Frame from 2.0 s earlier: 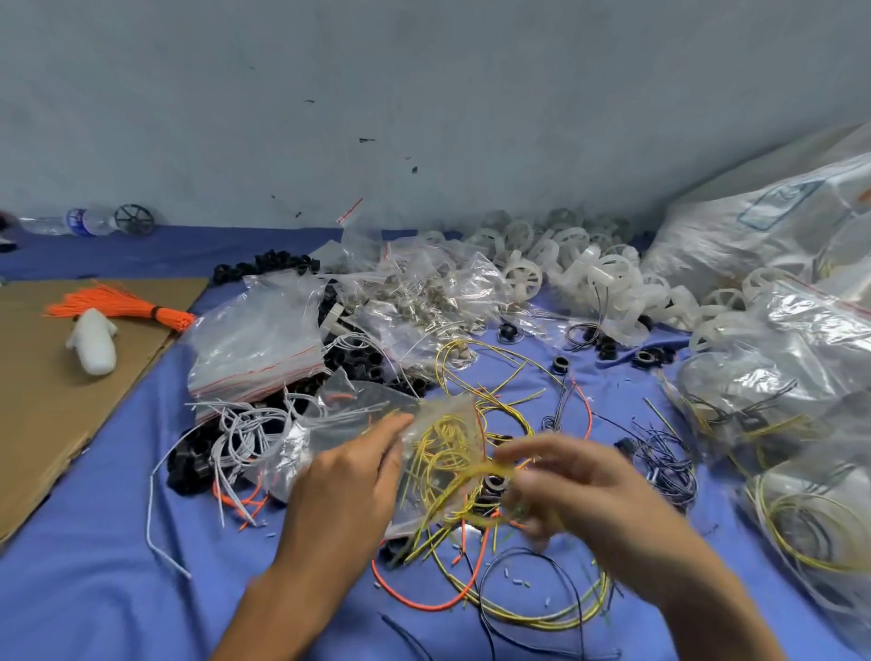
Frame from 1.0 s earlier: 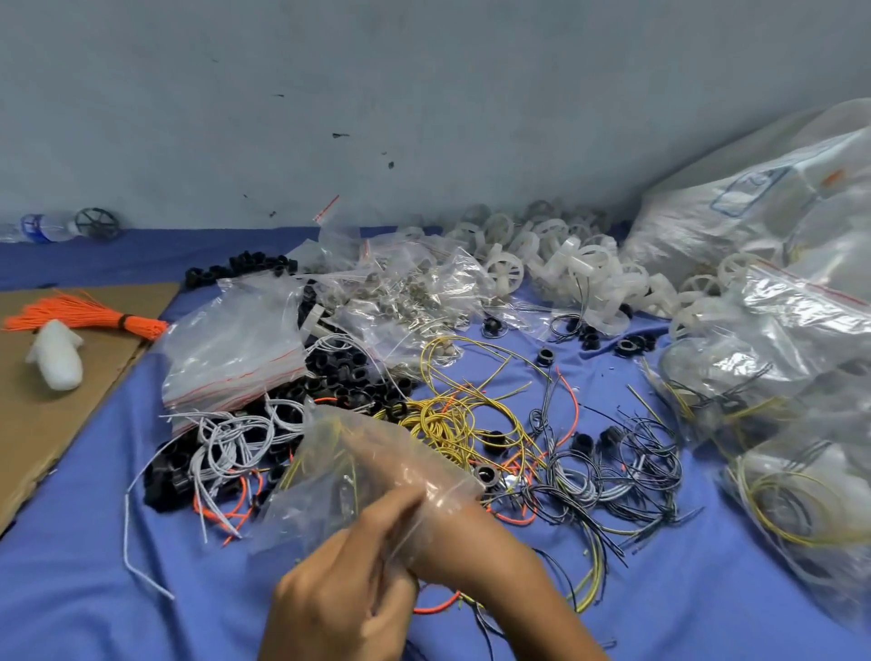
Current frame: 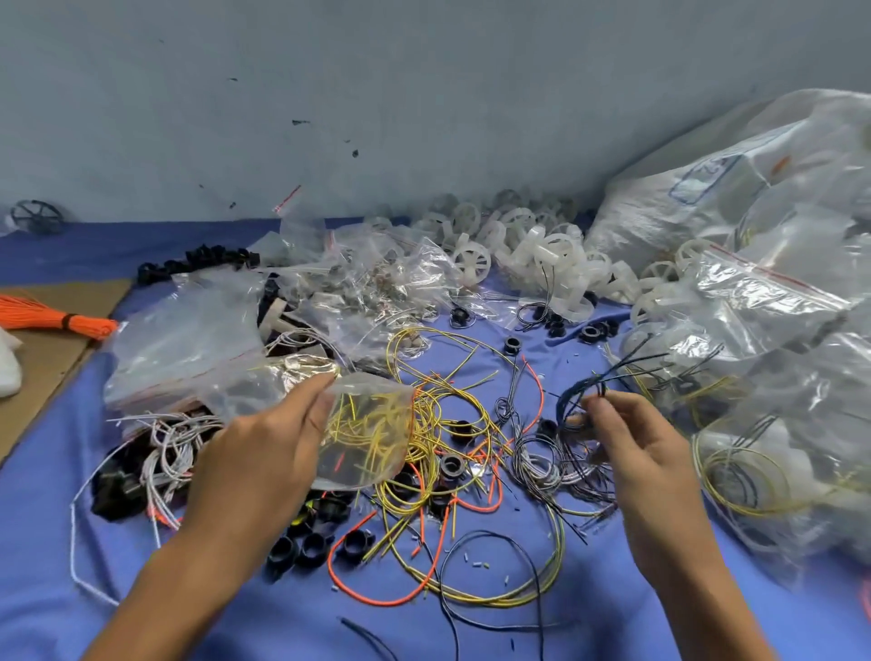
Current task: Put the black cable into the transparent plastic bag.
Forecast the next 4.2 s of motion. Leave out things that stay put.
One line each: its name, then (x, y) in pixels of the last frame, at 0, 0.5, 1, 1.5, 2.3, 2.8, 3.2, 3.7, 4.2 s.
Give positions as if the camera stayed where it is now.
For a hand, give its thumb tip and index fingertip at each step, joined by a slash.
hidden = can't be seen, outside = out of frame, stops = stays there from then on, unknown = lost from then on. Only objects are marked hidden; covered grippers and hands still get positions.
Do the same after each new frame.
clear zip bag with red seal: (306, 423) (320, 422) (327, 448) (322, 451) (312, 437) (297, 437) (311, 444) (316, 454) (318, 456)
coiled yellow cable: (279, 375) (312, 401) (300, 389) (293, 386) (291, 384) stops
coiled black cable: (599, 393) (401, 442) hidden hidden hidden hidden hidden hidden hidden
coiled white cable: (241, 416) (241, 416) (175, 429) (73, 372) (373, 530) (325, 441) (301, 428) stops
left hand: (331, 397)/(336, 371) (366, 472)/(381, 436) (220, 445)/(223, 444) (20, 375)/(37, 380) (331, 532)/(358, 486) (312, 570)/(356, 484) (348, 558)/(386, 528) (343, 559)/(369, 517) (347, 563)/(372, 517)
right hand: (591, 401)/(579, 406) (370, 477)/(364, 487) (388, 498)/(365, 503) (413, 543)/(391, 528) (383, 493)/(374, 517) (336, 419)/(315, 420) (363, 537)/(338, 515) (511, 345)/(505, 339) (530, 347)/(518, 340)

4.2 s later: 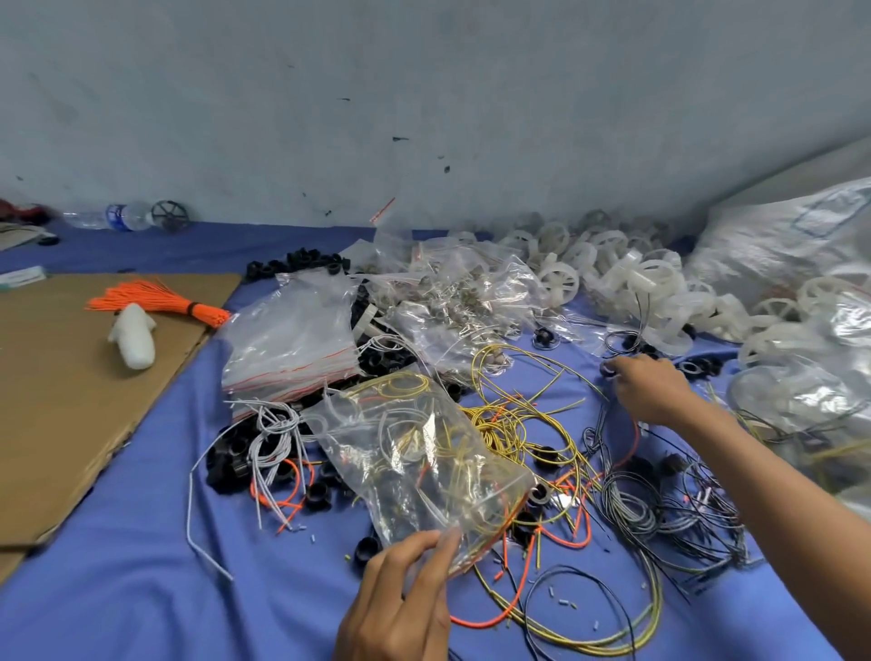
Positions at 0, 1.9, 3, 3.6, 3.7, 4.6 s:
clear zip bag with red seal: (415, 463) hidden hidden (395, 444) (392, 444) (377, 458)
coiled yellow cable: (395, 386) hidden hidden (381, 392) (378, 392) (343, 405)
white plastic wheel parts: hidden hidden hidden (462, 530) (445, 519) (380, 471)

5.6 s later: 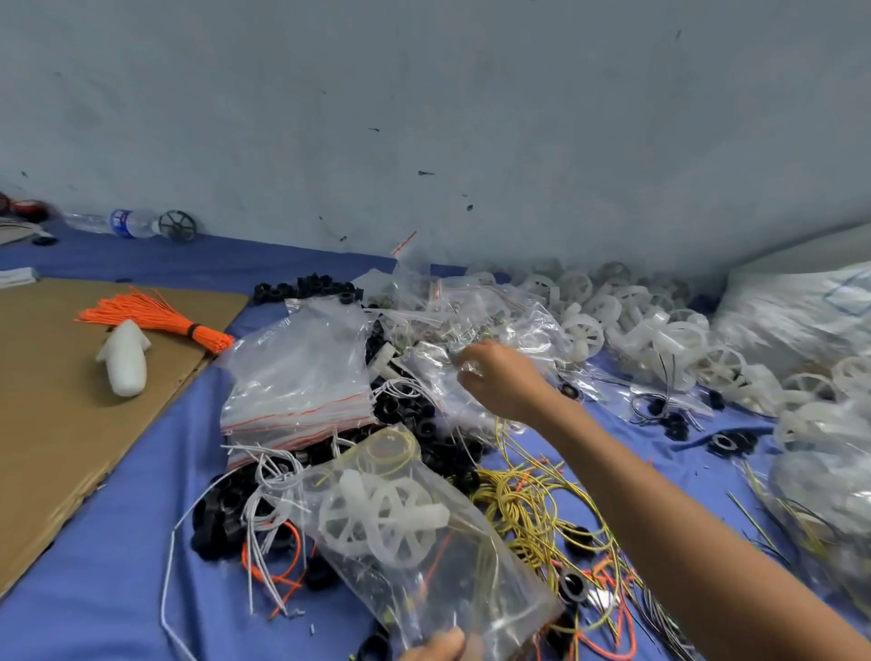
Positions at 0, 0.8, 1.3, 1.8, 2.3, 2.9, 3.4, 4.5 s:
clear zip bag with red seal: hidden hidden hidden (409, 562) (394, 547) (390, 541) (470, 562) outside
white plastic wheel parts: hidden hidden hidden (373, 526) (360, 503) (359, 505) hidden outside
small clear packet of metal parts: hidden hidden (548, 652) (459, 609) (422, 573) (436, 610) outside outside

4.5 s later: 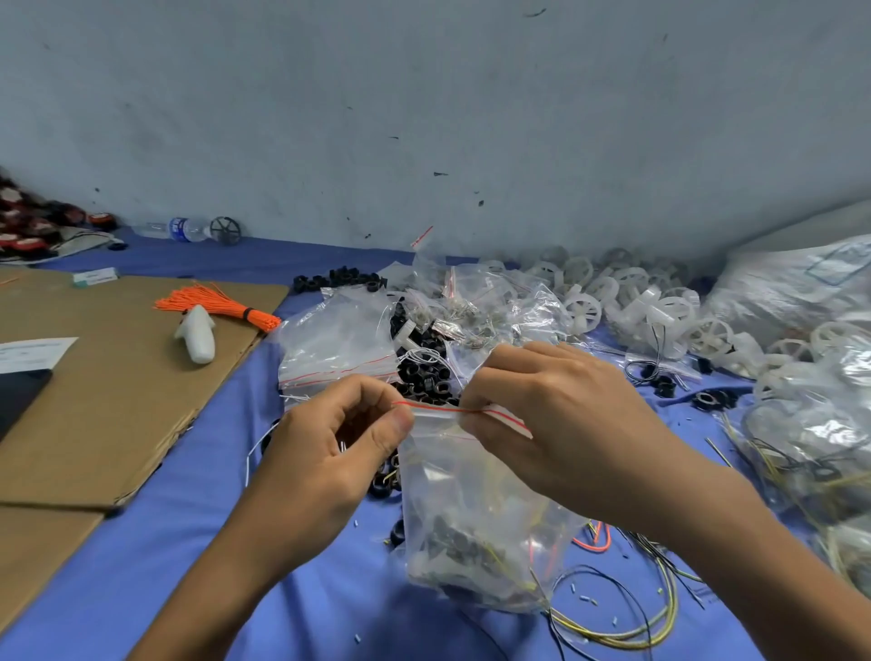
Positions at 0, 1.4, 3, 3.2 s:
clear zip bag with red seal: (483, 507) (487, 503) (512, 509) (518, 513)
left hand: (407, 417)/(407, 416) (466, 421)/(461, 419) (546, 423)/(530, 429) (548, 431)/(531, 435)
right hand: (463, 411)/(470, 418) (554, 442)/(558, 431) (556, 433)/(560, 436) (560, 437)/(553, 434)

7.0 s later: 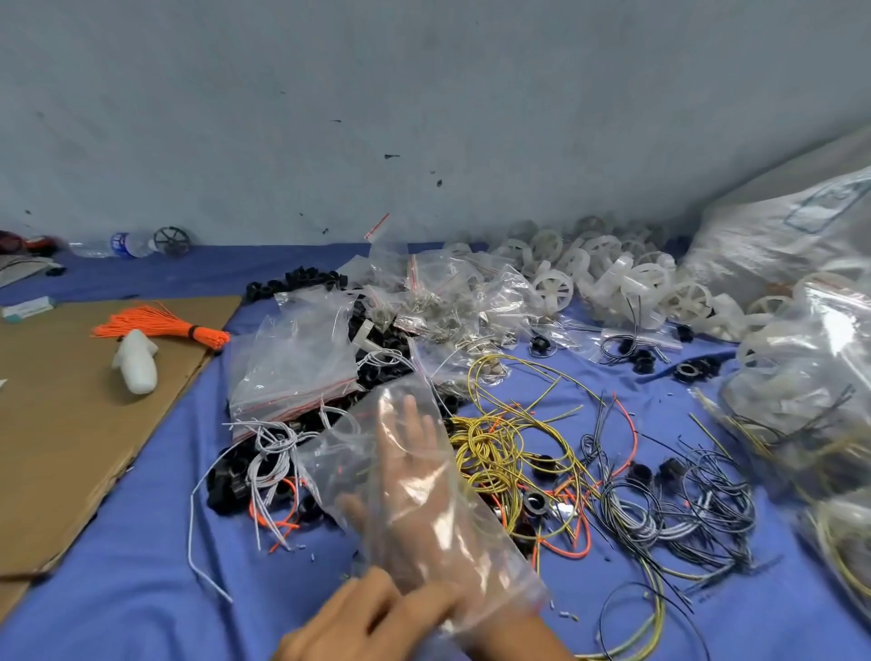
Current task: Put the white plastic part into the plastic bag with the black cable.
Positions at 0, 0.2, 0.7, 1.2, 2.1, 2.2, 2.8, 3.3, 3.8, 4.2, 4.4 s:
clear zip bag with red seal: hidden (345, 441) (346, 463) (356, 459) (367, 464) (376, 468) (327, 472) (293, 479) (345, 491) (364, 495) (362, 488)
coiled yellow cable: hidden hidden (494, 478) (600, 411) (550, 572) (494, 584) (414, 579) (323, 457) (315, 471) (327, 465) (332, 465)

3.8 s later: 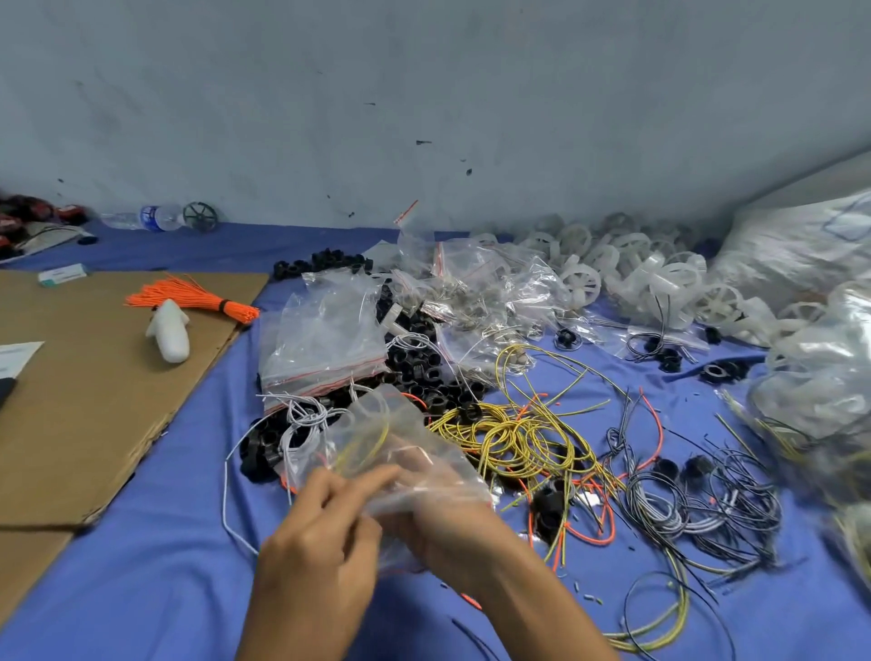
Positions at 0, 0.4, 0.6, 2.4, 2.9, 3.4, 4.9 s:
clear zip bag with red seal: (388, 463) (403, 469) (401, 463) hidden (514, 507) (488, 484) (485, 493)
coiled yellow cable: (357, 443) (368, 438) (372, 438) hidden (484, 427) (460, 415) (460, 424)
coiled white cable: hidden hidden hidden (302, 431) (302, 431) (302, 431) (477, 611)
left hand: (364, 526)/(405, 468) (404, 519)/(431, 457) (392, 520)/(395, 460) unknown
right hand: (370, 501)/(360, 473) (547, 555)/(525, 531) (636, 505)/(623, 495) unknown

